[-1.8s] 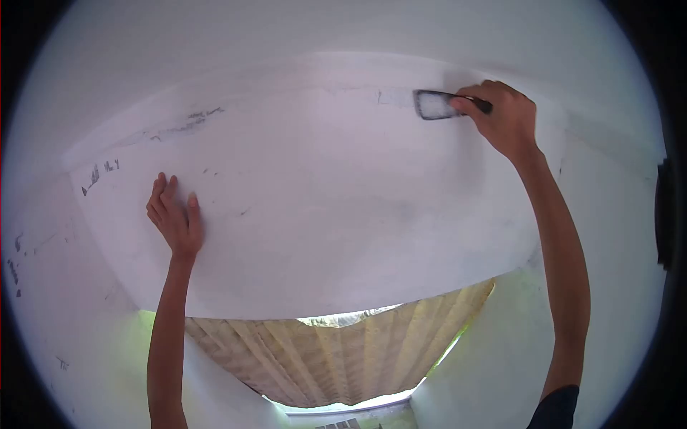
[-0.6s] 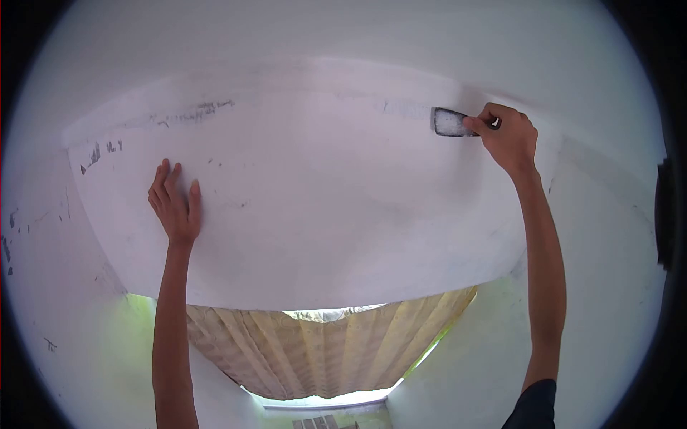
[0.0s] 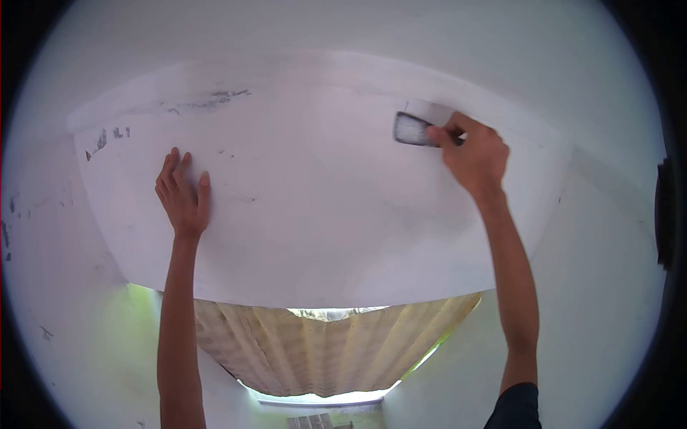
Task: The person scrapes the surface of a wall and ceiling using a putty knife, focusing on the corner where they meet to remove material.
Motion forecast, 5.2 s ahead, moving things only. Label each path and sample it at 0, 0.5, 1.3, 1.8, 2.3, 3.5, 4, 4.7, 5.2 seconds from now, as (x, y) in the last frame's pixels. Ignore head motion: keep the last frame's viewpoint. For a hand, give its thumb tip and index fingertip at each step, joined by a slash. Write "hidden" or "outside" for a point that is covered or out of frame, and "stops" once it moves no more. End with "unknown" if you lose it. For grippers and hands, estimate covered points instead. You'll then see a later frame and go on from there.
metal putty knife with dark handle: (425, 132) (440, 126) (417, 117) (429, 122) (369, 115) (396, 116) (407, 123) (389, 133) (399, 123)
right hand: (437, 129)/(454, 137) (445, 122)/(462, 133) (429, 114)/(447, 124) (435, 119)/(452, 128) (380, 114)/(401, 118) (413, 114)/(402, 104) (422, 123)/(407, 110) (397, 147)/(387, 119) (406, 134)/(401, 108)

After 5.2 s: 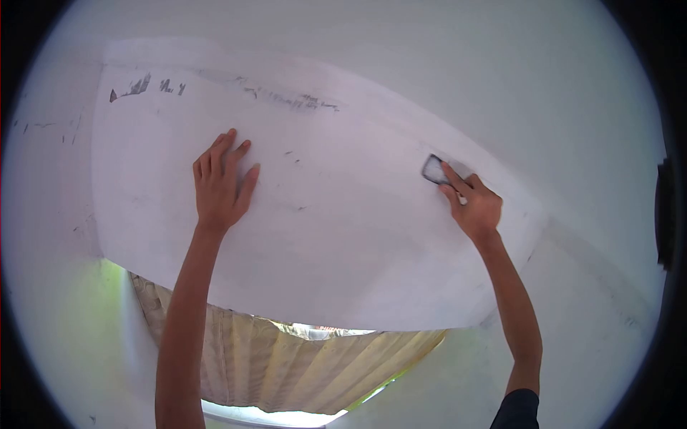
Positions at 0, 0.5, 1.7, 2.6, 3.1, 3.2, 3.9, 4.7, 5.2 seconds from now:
metal putty knife with dark handle: (443, 176) (427, 161) (435, 171) (463, 193) (459, 195) (461, 196) (463, 190) (450, 206) (475, 181)
right hand: (445, 186)/(449, 165) (432, 176)/(435, 156) (435, 181)/(436, 162) (461, 202)/(464, 183) (458, 205)/(460, 186) (462, 205)/(463, 186) (463, 199)/(465, 180) (455, 207)/(450, 209) (479, 177)/(478, 185)

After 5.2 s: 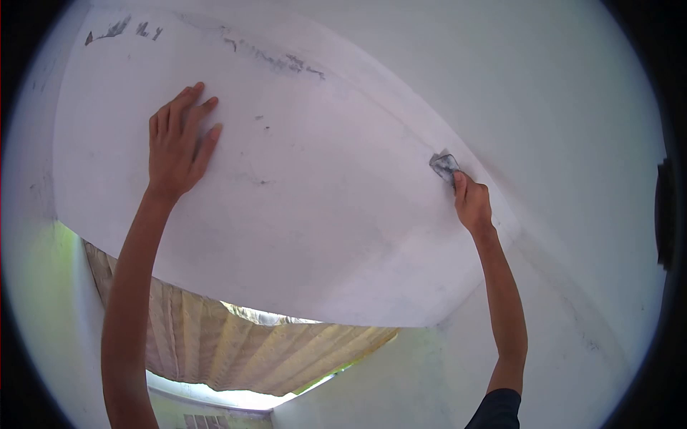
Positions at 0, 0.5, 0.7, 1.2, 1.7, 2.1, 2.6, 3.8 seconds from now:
metal putty knife with dark handle: (452, 176) (461, 199) (463, 190) (460, 187) (452, 245) (480, 260) (447, 220) (442, 203)
right hand: (457, 172)/(454, 181) (463, 201)/(461, 214) (465, 192)/(467, 203) (458, 187)/(460, 195) (456, 242)/(445, 257) (485, 257)/(473, 257) (458, 215)/(447, 224) (448, 194)/(434, 206)

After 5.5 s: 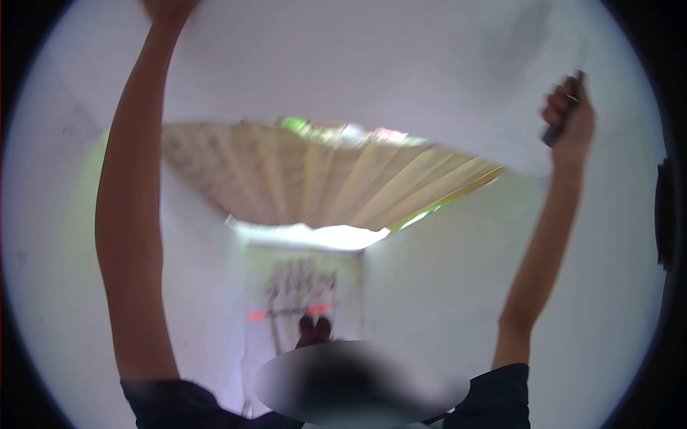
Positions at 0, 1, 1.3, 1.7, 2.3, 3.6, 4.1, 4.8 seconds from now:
metal putty knife with dark handle: (570, 100) (406, 377) (384, 393) (394, 357) (447, 235) outside hidden hidden

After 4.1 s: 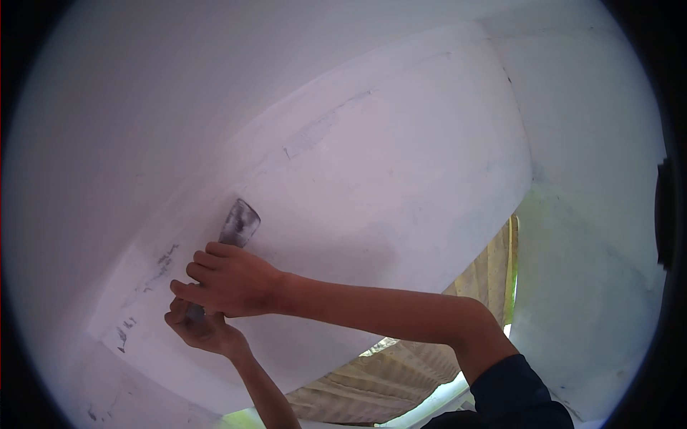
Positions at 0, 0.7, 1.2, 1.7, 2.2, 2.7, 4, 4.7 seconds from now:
metal putty knife with dark handle: (225, 249) (246, 214) (240, 204) (258, 193) (250, 205) (250, 202) (274, 204) (259, 211)
left hand: (208, 300)/(188, 294) (224, 288)/(216, 280) (223, 285)/(218, 276) (223, 292)/(226, 282) (223, 292)/(229, 285) (227, 287)/(234, 281) (230, 289)/(239, 285) (228, 293)/(239, 288)
right hand: (207, 298)/(181, 284) (213, 262)/(212, 252) (200, 254)/(205, 245) (216, 244)/(217, 233) (207, 252)/(213, 243) (209, 255)/(212, 242) (235, 241)/(233, 236) (231, 250)/(221, 253)

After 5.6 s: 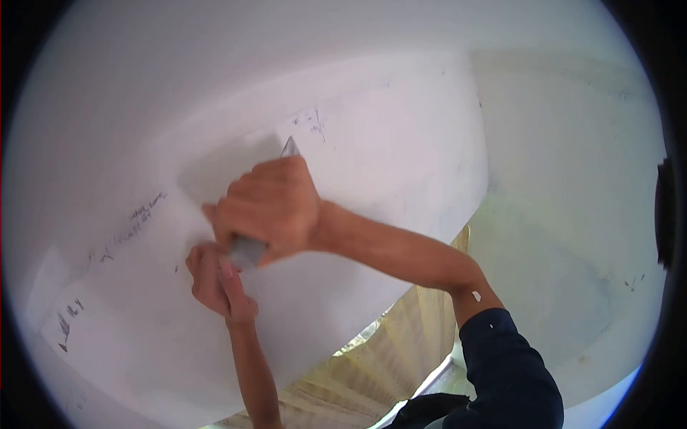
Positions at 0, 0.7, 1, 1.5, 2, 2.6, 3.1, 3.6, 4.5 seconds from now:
metal putty knife with dark handle: (276, 187) (278, 172) (281, 183) (283, 184) (260, 196) (296, 160) (290, 168) (294, 168) (292, 155)
right hand: (230, 205)/(248, 219) (232, 200)/(248, 208) (238, 194)/(260, 208) (237, 217)/(256, 216) (233, 223)/(227, 216) (248, 209)/(241, 204) (247, 210)/(244, 207) (248, 208)/(255, 210) (258, 174)/(266, 172)

